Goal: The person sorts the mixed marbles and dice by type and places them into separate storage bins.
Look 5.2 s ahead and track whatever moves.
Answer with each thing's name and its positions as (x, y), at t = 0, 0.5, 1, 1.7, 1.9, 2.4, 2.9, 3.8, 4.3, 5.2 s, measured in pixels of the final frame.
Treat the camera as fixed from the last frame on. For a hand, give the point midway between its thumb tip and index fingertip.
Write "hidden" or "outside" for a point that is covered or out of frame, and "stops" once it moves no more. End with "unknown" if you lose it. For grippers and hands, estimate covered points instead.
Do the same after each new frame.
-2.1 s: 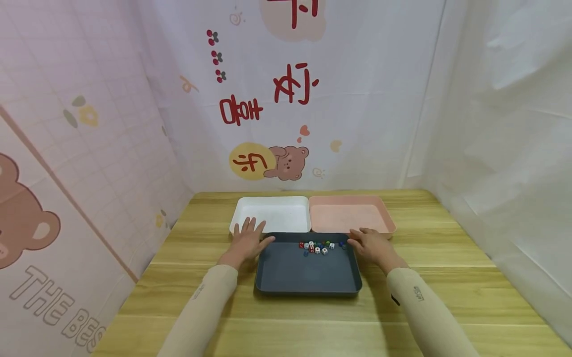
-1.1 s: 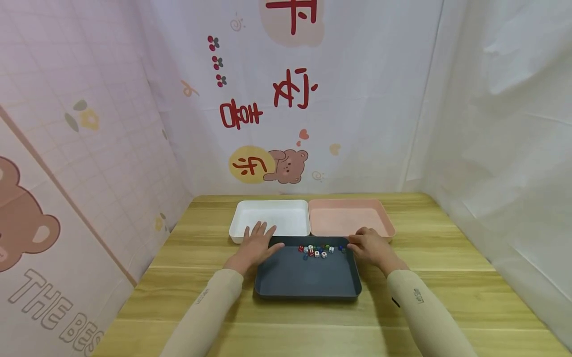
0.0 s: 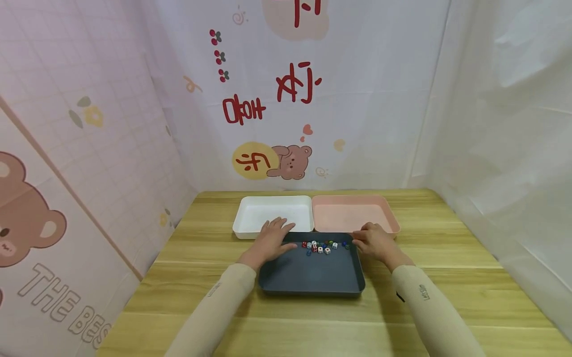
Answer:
light blue marble: (309, 253) (309, 253) (309, 253) (309, 253) (309, 253) (309, 253) hidden hidden hidden (300, 230)
left hand: (296, 236) (303, 241) (305, 244) (312, 246) (312, 247) (311, 253) (311, 254) (312, 257) (311, 254) (297, 233)

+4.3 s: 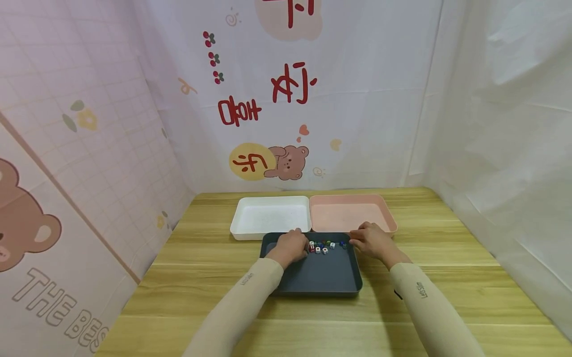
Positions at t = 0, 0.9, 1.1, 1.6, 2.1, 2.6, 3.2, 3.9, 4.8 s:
light blue marble: hidden (289, 234) (280, 226) (272, 214) (275, 207) (273, 203) (293, 199) stops
left hand: (307, 255) (292, 234) (286, 227) (278, 217) (277, 215) (269, 216) (272, 214) (266, 211) (274, 214)

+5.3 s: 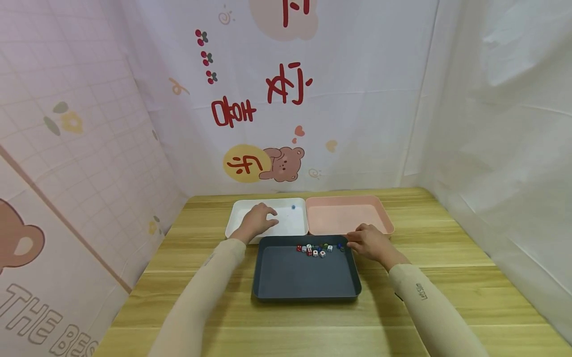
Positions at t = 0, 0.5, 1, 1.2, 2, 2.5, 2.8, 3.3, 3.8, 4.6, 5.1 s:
red die: (299, 248) (299, 248) (299, 248) (299, 248) (299, 248) (299, 249) (298, 250) (297, 248) (297, 245) (303, 237) (309, 228)
left hand: (277, 220) (284, 228) (295, 238) (297, 242) (301, 250) (300, 252) (299, 252) (298, 251) (299, 247) (305, 237) (311, 230)

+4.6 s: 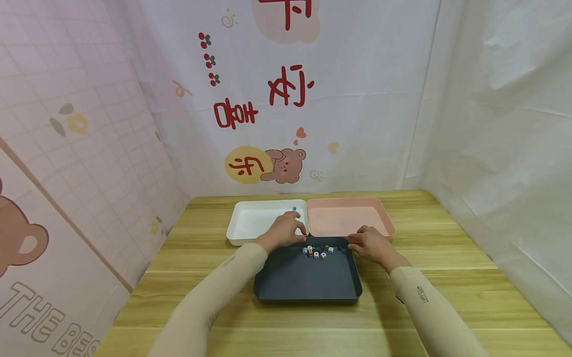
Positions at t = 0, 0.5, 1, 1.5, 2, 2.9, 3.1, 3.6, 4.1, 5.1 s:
red die: (304, 238) (310, 229) (316, 223) (321, 221) (324, 217) (322, 228) stops
left hand: (306, 239) (312, 231) (318, 225) (323, 223) (326, 219) (323, 219) (322, 218) (314, 217) (306, 218) (280, 223)

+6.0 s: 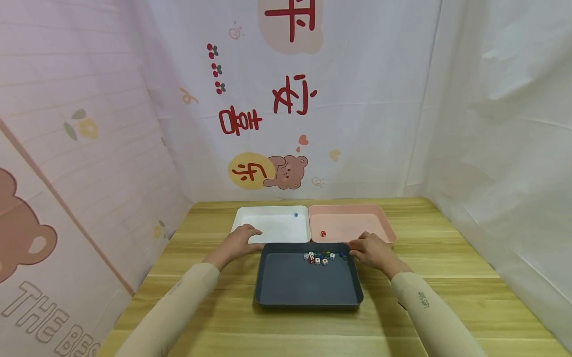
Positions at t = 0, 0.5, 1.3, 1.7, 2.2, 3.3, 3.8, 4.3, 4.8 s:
left hand: (262, 242) (263, 252) (263, 257) stops
right hand: (352, 250) (351, 251) (352, 250) (352, 250) (351, 249) (332, 258) (328, 263) stops

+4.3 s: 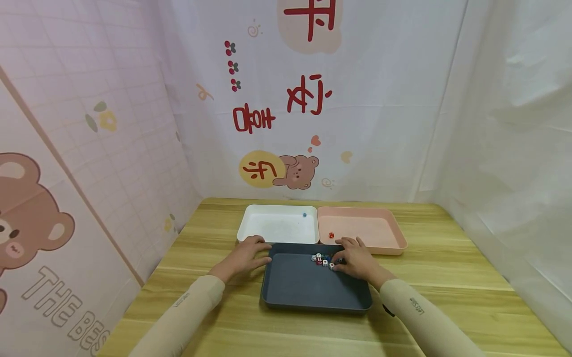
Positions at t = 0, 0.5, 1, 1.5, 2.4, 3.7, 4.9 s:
white die: (332, 265) (332, 262) (333, 249) (338, 235) (348, 237) (341, 239) hidden
right hand: (335, 269) (335, 266) (336, 252) (340, 239) (350, 238) (352, 232) (343, 247)

